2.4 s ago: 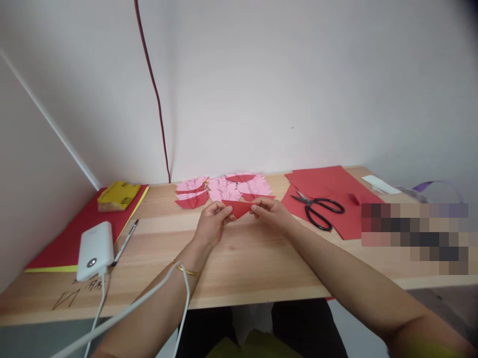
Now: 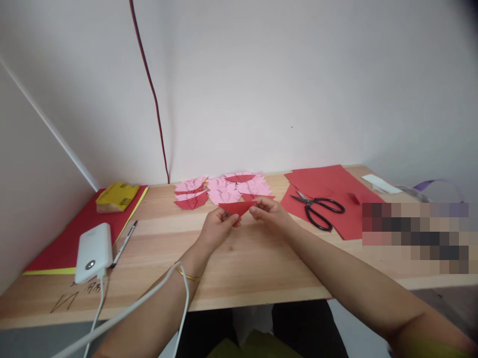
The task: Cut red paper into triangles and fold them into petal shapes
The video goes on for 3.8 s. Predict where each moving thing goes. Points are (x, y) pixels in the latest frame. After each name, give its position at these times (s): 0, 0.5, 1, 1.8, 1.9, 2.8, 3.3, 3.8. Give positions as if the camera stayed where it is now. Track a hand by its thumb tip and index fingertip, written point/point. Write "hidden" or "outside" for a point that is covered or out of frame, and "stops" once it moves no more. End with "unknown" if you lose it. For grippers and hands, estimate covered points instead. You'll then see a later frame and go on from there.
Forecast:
left hand: (240, 215)/(239, 214) (243, 221)/(245, 213) (241, 219)/(242, 213) (242, 218)/(241, 217) (243, 219)/(242, 217) (243, 219)/(242, 214) (230, 207)/(228, 212) (241, 217)/(241, 216)
right hand: (250, 210)/(249, 211) (248, 213)/(249, 213) (249, 210)/(252, 212) (247, 214)/(245, 219) (246, 217)/(240, 217) (245, 222)/(236, 218) (244, 221)/(236, 217) (247, 216)/(242, 215)

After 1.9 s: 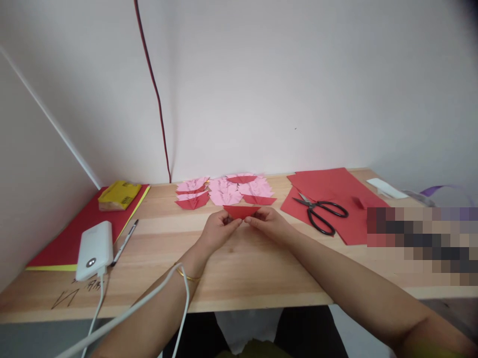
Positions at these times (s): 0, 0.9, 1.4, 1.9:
left hand: (243, 221)/(243, 218) (244, 221)/(242, 216) (230, 208)/(229, 214) (242, 219)/(242, 218)

